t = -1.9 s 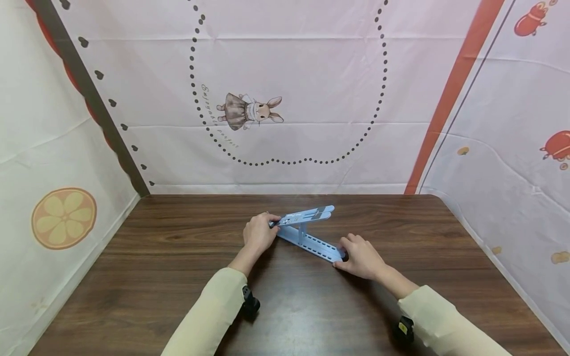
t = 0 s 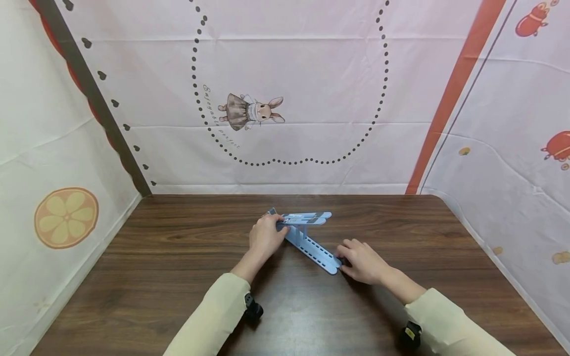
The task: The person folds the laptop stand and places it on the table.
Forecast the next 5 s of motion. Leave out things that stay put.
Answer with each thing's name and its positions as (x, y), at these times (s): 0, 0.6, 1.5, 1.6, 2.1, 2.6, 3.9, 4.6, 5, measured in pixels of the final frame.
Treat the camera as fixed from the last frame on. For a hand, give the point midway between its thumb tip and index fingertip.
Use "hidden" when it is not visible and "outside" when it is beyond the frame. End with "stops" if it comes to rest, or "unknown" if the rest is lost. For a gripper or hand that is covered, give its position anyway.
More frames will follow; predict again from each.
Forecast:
right hand: (335, 265) (332, 267) (323, 274) (322, 274) (318, 274) (311, 272) (301, 274) (296, 275) (295, 275)

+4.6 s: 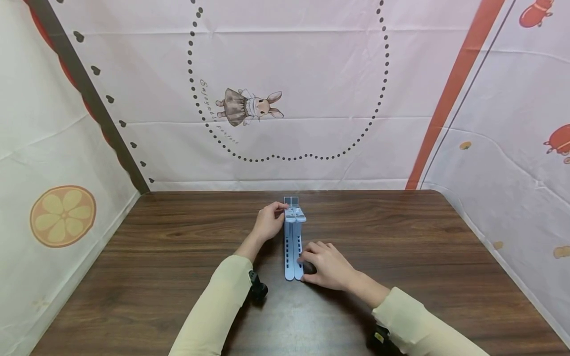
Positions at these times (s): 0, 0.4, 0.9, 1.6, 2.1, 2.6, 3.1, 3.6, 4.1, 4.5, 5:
left hand: (283, 210) (283, 211) (280, 212) (277, 221) (279, 224) (283, 224) stops
right hand: (296, 272) (295, 272) (298, 266) (306, 242) (302, 231) (298, 227) stops

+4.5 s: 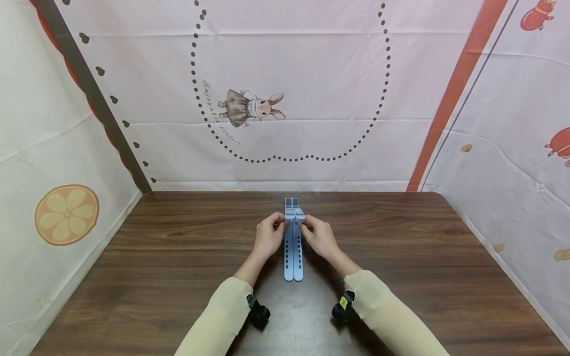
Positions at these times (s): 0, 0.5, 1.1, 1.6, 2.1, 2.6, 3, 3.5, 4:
right hand: (297, 226) (297, 225) (297, 225) (297, 224) (299, 221) (299, 218) (299, 216) (299, 215) (298, 211)

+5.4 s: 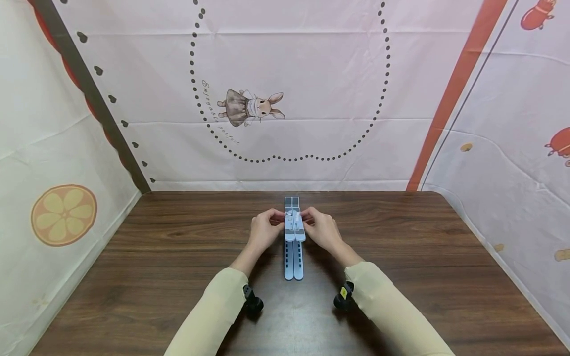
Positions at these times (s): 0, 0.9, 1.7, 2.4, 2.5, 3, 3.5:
left hand: (281, 220) (281, 228) stops
right hand: (297, 219) (298, 229) stops

